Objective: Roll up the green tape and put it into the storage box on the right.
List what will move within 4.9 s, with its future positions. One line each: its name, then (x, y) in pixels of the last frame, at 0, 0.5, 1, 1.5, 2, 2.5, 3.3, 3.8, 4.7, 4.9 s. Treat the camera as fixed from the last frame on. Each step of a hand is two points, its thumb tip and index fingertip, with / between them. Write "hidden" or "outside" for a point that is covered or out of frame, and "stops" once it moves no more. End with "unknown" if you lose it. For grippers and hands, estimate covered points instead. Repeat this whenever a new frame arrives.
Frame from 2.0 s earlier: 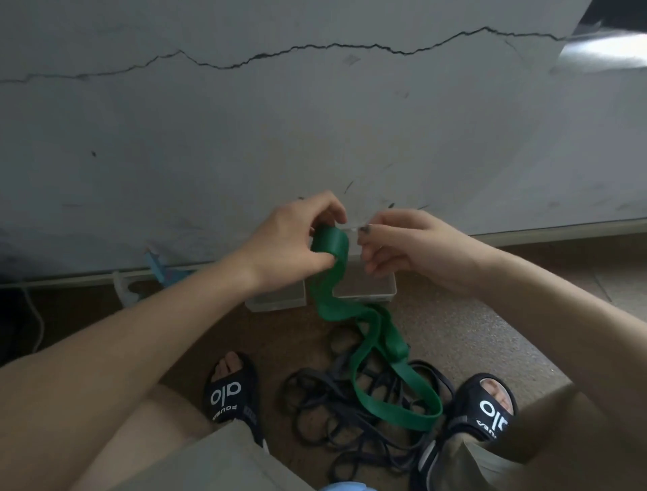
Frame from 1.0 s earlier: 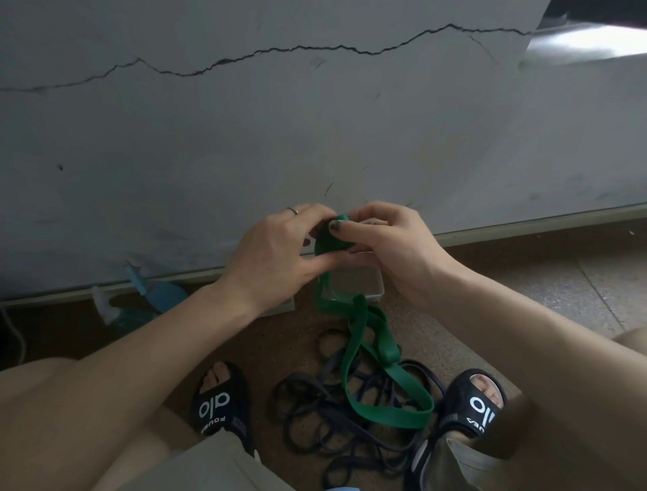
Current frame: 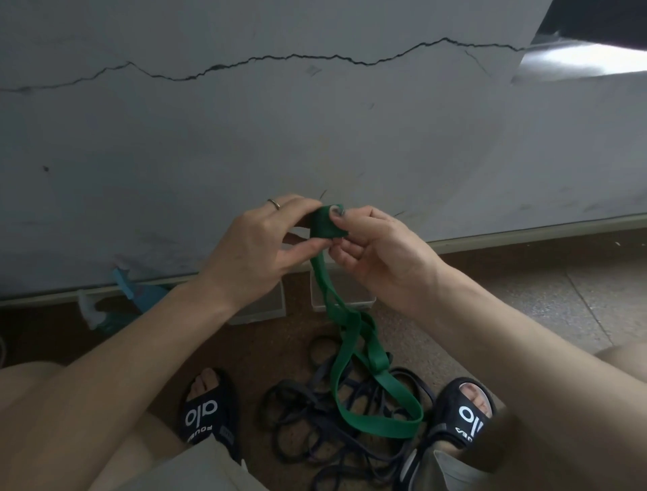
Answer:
green tape: (326, 225) (315, 219) (312, 226) (315, 217) (304, 219) (317, 233) (309, 229) (299, 227) (313, 236) (309, 228)
left hand: (328, 236)/(322, 211) (318, 232)/(311, 211) (317, 232)/(311, 210) (323, 232)/(316, 204) (317, 226)/(304, 205) (313, 245)/(304, 227) (325, 245)/(316, 222) (323, 236)/(312, 217) (326, 253)/(313, 233) (326, 242)/(318, 211)
right hand: (331, 219)/(344, 221) (326, 216)/(334, 212) (309, 222)/(322, 235) (323, 215)/(307, 223) (314, 216)/(320, 219) (305, 235)/(324, 250) (300, 238)/(308, 241) (309, 229)/(308, 236) (302, 242)/(318, 243) (313, 227)/(307, 235)

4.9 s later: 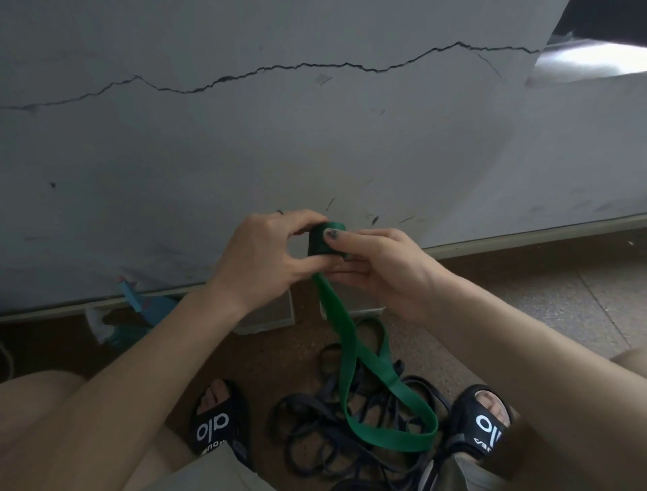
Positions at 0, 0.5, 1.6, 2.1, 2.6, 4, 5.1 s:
green tape: (323, 242) (317, 249) (315, 269) (322, 282) (309, 254) (320, 273) (322, 283)
left hand: (343, 256)/(332, 223) (343, 261)/(332, 230) (316, 290)/(317, 246) (326, 255)/(339, 286) (319, 255)/(310, 263) (328, 278)/(330, 256) (341, 294)/(343, 271)
right hand: (328, 241)/(322, 248) (322, 246)/(315, 252) (315, 263)/(323, 291) (317, 296)/(323, 260) (360, 268)/(353, 247) (327, 260)/(316, 282) (328, 279)/(305, 286)

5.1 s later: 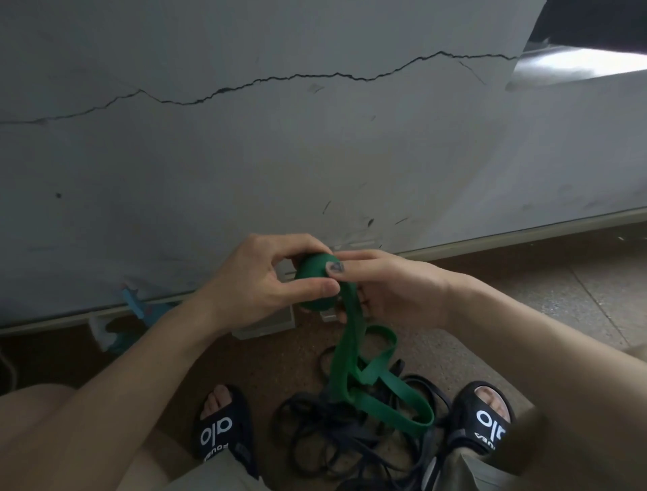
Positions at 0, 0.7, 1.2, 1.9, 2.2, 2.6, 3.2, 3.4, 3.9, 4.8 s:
green tape: (318, 277) (317, 286) (319, 286) (319, 294) (319, 293) (317, 298) (307, 277) (306, 272) (314, 286) (312, 289)
left hand: (337, 286)/(338, 265) (337, 298)/(339, 276) (340, 295)/(339, 272) (338, 304)/(337, 281) (336, 302)/(336, 276) (341, 306)/(340, 282) (316, 260)/(320, 248) (315, 257)/(317, 242) (329, 300)/(323, 272) (327, 290)/(329, 272)
right hand: (324, 274)/(303, 282) (318, 274)/(313, 286) (320, 270)/(309, 286) (312, 277)/(312, 293) (309, 273)/(315, 289) (306, 286)/(317, 297) (335, 287)/(345, 278) (337, 255)/(324, 283) (313, 277)/(322, 301) (319, 274)/(312, 299)

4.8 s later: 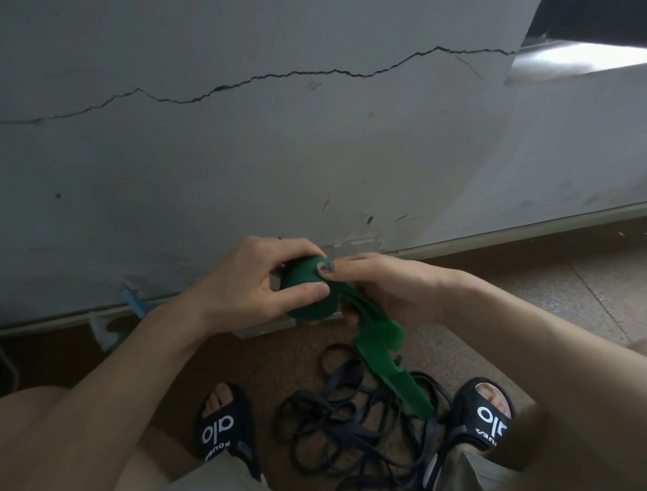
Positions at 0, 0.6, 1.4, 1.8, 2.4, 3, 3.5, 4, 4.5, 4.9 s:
green tape: (311, 285) (314, 297) (306, 272) (313, 293) (316, 295) (320, 298) (319, 302) (319, 295) (319, 304) (316, 305)
left hand: (326, 286)/(328, 269) (334, 301)/(334, 281) (313, 254)/(315, 244) (331, 296)/(332, 275) (334, 302)/(334, 280) (337, 306)/(340, 276) (338, 307)/(337, 282) (332, 295)/(330, 268) (338, 310)/(338, 282) (335, 301)/(336, 280)
right hand: (319, 271)/(312, 295) (306, 277)/(310, 286) (330, 241)/(307, 269) (308, 272)/(326, 287) (317, 281)/(303, 294) (308, 275)/(311, 288) (312, 286)/(306, 297) (318, 279)/(315, 296) (305, 281)/(308, 293) (312, 280)/(312, 290)

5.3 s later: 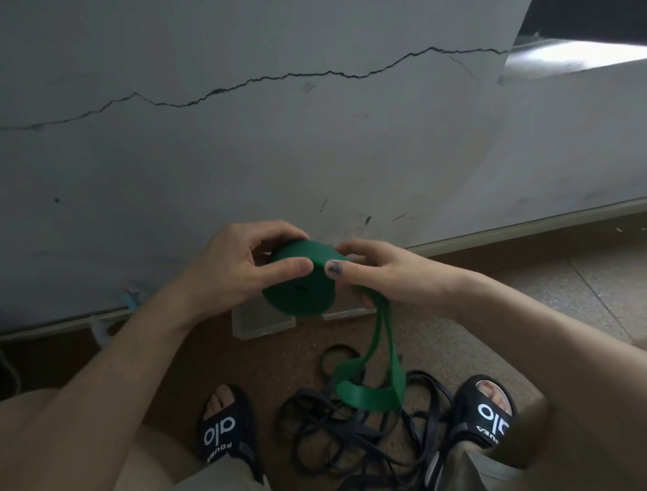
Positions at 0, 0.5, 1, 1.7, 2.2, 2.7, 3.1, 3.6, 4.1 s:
green tape: (305, 280) (317, 303) (320, 304) (315, 304) (318, 304) (317, 309) (318, 311) (316, 308) (316, 305)
left hand: (309, 263)/(312, 245) (333, 311)/(334, 280) (336, 309)/(333, 287) (327, 289)/(327, 272) (336, 306)/(333, 284) (338, 303)/(331, 289) (337, 306)/(331, 288) (331, 292)/(332, 277) (331, 287)/(332, 269)
right hand: (329, 263)/(321, 263) (307, 288)/(314, 298) (304, 286)/(313, 297) (324, 279)/(316, 297) (312, 279)/(316, 297) (312, 282)/(315, 298) (312, 285)/(317, 300) (319, 269)/(311, 297) (322, 272)/(314, 300)

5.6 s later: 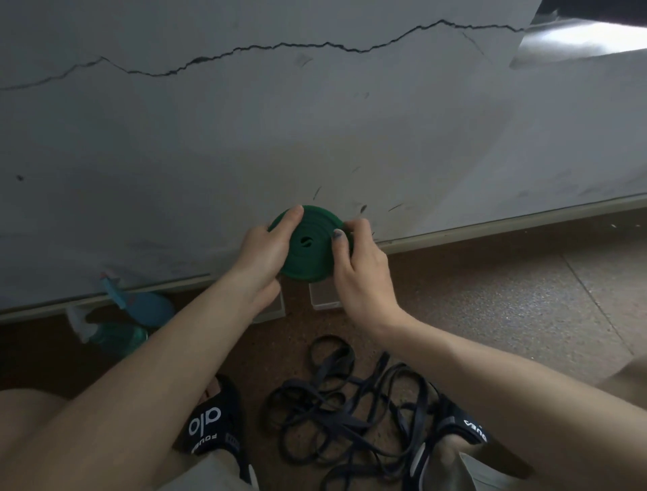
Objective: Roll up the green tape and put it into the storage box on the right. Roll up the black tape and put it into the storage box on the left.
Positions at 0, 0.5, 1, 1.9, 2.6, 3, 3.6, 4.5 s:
green tape: (308, 243) (340, 277) (336, 276) (339, 281) stops
black tape: (344, 415) (344, 415) (344, 415) (344, 415) (347, 420) (349, 380) (327, 409) (324, 360)
left hand: (301, 205)/(309, 223) (325, 260)/(331, 272) (337, 291)/(324, 276) (333, 291)/(330, 279) (314, 345)/(320, 316) (312, 314)/(313, 290) (305, 240)/(325, 245) (318, 228)/(316, 225)
right hand: (338, 227)/(335, 231) (359, 270)/(359, 271) (349, 271)/(350, 269) (348, 282)/(359, 262) (352, 367)/(350, 365) (321, 295)/(319, 292) (313, 207)/(314, 208) (325, 192)/(321, 205)

